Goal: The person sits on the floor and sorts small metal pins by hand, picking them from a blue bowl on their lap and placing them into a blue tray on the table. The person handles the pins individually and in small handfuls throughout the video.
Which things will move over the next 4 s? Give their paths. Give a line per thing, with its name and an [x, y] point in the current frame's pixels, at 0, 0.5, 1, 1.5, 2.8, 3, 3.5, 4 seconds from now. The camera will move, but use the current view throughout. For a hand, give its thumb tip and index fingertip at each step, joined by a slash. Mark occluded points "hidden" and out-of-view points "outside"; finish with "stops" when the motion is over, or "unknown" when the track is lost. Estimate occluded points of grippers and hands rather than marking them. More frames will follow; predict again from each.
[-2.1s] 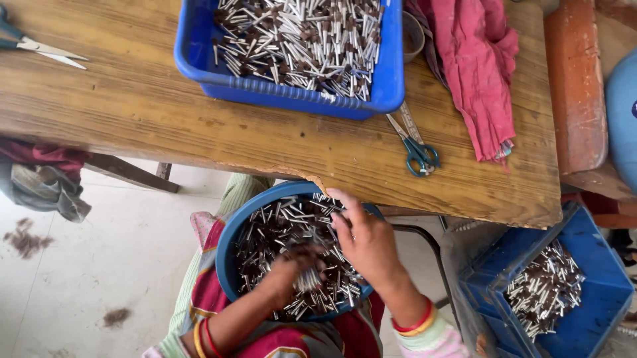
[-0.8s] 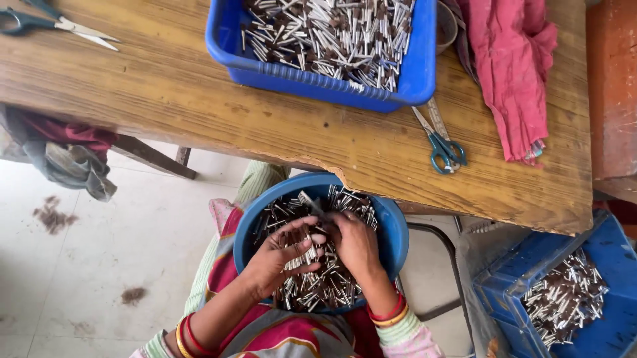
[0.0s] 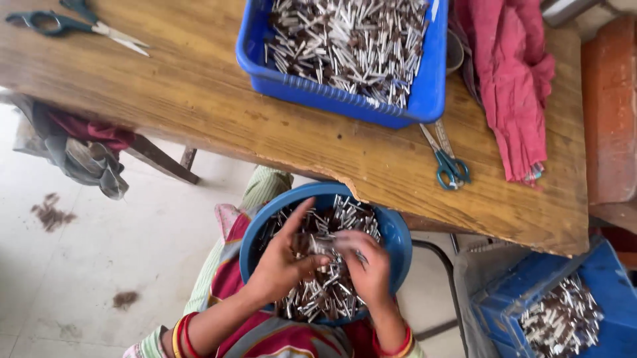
flat grey metal comb: [328, 244] [337, 241] [338, 234] [339, 233] [350, 233] [350, 233] [350, 233] [340, 231]
bunch of metal pins with brown bristles: [312, 249] [319, 245] [323, 249] [326, 251] [320, 270] [323, 271] [300, 293] [304, 251]
left hand: [327, 264]/[317, 200] [333, 266]/[324, 199] [337, 263]/[326, 199] [335, 268]/[330, 201] [331, 262]/[340, 249] [327, 250]/[336, 243] [316, 277]/[325, 257] [315, 247]/[317, 216]
right hand: [342, 245]/[336, 242] [348, 244]/[343, 241] [348, 240]/[342, 234] [347, 238]/[343, 231] [309, 288]/[315, 245] [317, 294]/[323, 236] [292, 306]/[284, 261] [348, 242]/[348, 234]

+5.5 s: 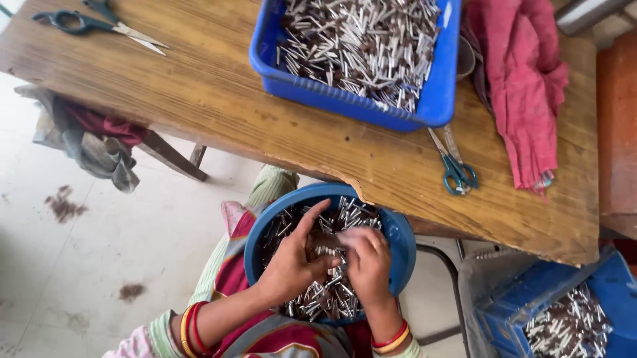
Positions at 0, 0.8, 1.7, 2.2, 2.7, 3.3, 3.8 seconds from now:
flat grey metal comb: [335, 240] [330, 257] [339, 236] [341, 242] [323, 260] [329, 258] [330, 263]
bunch of metal pins with brown bristles: [323, 251] [320, 242] [302, 295] [306, 250] [309, 249] stops
left hand: [336, 270]/[325, 203] [333, 266]/[320, 197] [317, 284]/[326, 265] [312, 249]/[312, 214] [317, 274]/[311, 205] [331, 265]/[316, 199] [330, 266]/[317, 195]
right hand: [350, 242]/[342, 236] [351, 247]/[343, 245] [287, 311]/[283, 268] [350, 246]/[349, 239] [349, 254]/[339, 251] [351, 253]/[345, 252] [351, 248]/[348, 243]

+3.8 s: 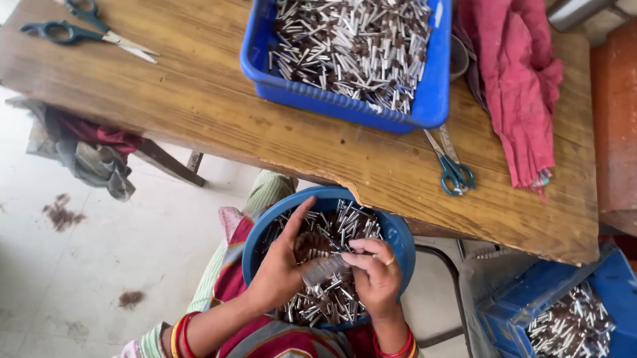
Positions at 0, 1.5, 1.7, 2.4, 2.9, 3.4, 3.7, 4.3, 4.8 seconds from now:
flat grey metal comb: [329, 266] [334, 255] [313, 227] [336, 237] [317, 267] [340, 252] [335, 260] [332, 265] [347, 250]
bunch of metal pins with brown bristles: [313, 251] [321, 258] [318, 259] [312, 297] [299, 248] [310, 261] [307, 252] [314, 256] [323, 261]
left hand: [329, 270]/[314, 199] [337, 276]/[322, 203] [332, 260]/[333, 240] [319, 288]/[325, 271] [313, 262]/[307, 212] [326, 280]/[316, 210] [328, 274]/[316, 206] [334, 277]/[324, 210] [338, 281]/[327, 209]
right hand: [350, 251]/[347, 247] [357, 246]/[348, 242] [336, 244]/[326, 225] [292, 313]/[293, 266] [348, 255]/[345, 253] [344, 251]/[341, 244] [345, 250]/[345, 243] [356, 253]/[355, 253] [354, 249]/[351, 243]

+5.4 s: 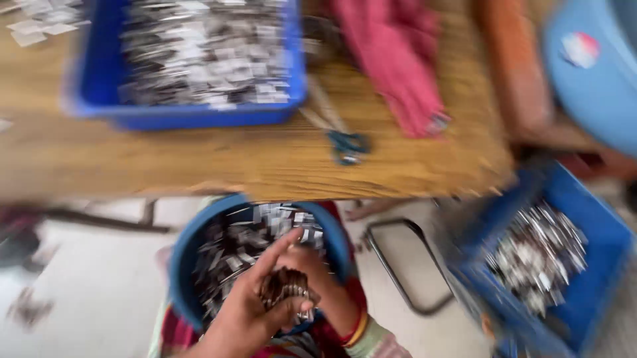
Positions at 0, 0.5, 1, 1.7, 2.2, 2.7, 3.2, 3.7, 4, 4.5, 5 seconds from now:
flat grey metal comb: hidden hidden [256, 224] [264, 247] [266, 225] hidden hidden hidden hidden hidden hidden
bunch of metal pins with brown bristles: [287, 289] [617, 271] hidden hidden hidden hidden hidden hidden hidden hidden hidden
bunch of metal pins with brown bristles: hidden hidden hidden hidden hidden [256, 256] [250, 250] [245, 237] [235, 243] [250, 257] [252, 256]
left hand: [309, 305]/[297, 235] [585, 303]/[569, 227] [230, 285]/[228, 238] [261, 261]/[256, 249] [241, 257]/[238, 244] [265, 266]/[261, 243] [267, 254]/[274, 239] [253, 244]/[246, 225] [243, 252]/[236, 225] [258, 270]/[263, 245] [262, 252]/[266, 251]
right hand: [286, 281]/[273, 265] [317, 222]/[318, 207] [272, 230]/[269, 220] [255, 256]/[251, 242] [282, 238]/[274, 222] [247, 256]/[244, 243] [243, 288]/[233, 228] [201, 339]/[187, 334] [228, 344]/[233, 338] [258, 295]/[262, 292] [265, 240]/[265, 226]

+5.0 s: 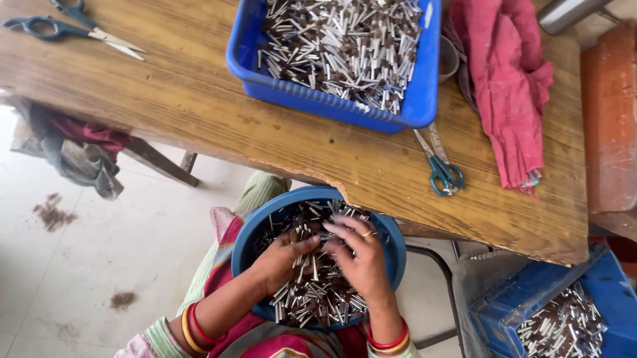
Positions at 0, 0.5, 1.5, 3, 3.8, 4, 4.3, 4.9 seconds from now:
bunch of metal pins with brown bristles: [308, 245] [308, 254] [315, 260] [343, 244] [300, 251] [283, 243] [303, 290] [302, 280]
left hand: [320, 244]/[320, 243] [319, 265]/[326, 244] [322, 267]/[321, 228] [316, 298]/[324, 288] [307, 258]/[309, 248] [300, 246]/[297, 228] [312, 284]/[320, 256] [312, 270]/[313, 244]
right hand: [332, 235]/[334, 222] [298, 279]/[295, 231] [294, 284]/[299, 236] [364, 219]/[361, 240] [330, 235]/[334, 223] [333, 244]/[342, 222] [288, 308]/[290, 250] [286, 302]/[294, 236]

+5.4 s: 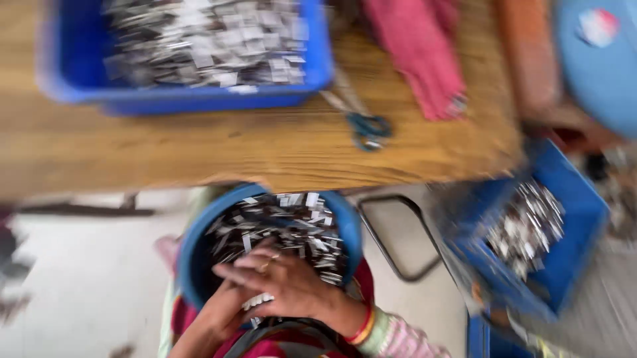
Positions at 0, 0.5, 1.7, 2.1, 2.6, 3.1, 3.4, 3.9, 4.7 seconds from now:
flat grey metal comb: [267, 225] [265, 225] [258, 272] [270, 236] [276, 241] [276, 241] [271, 240] [272, 243] [266, 244]
bunch of metal pins with brown bristles: hidden hidden [238, 263] [255, 278] [263, 298] [261, 311] [251, 278] [260, 276] [254, 274]
right hand: [245, 321]/[220, 268] [291, 236]/[287, 228] [276, 249]/[271, 249] [280, 251]/[271, 237] [244, 331]/[228, 278] [248, 330]/[226, 289] [282, 241]/[273, 227] [293, 244]/[280, 241] [288, 244]/[279, 242]

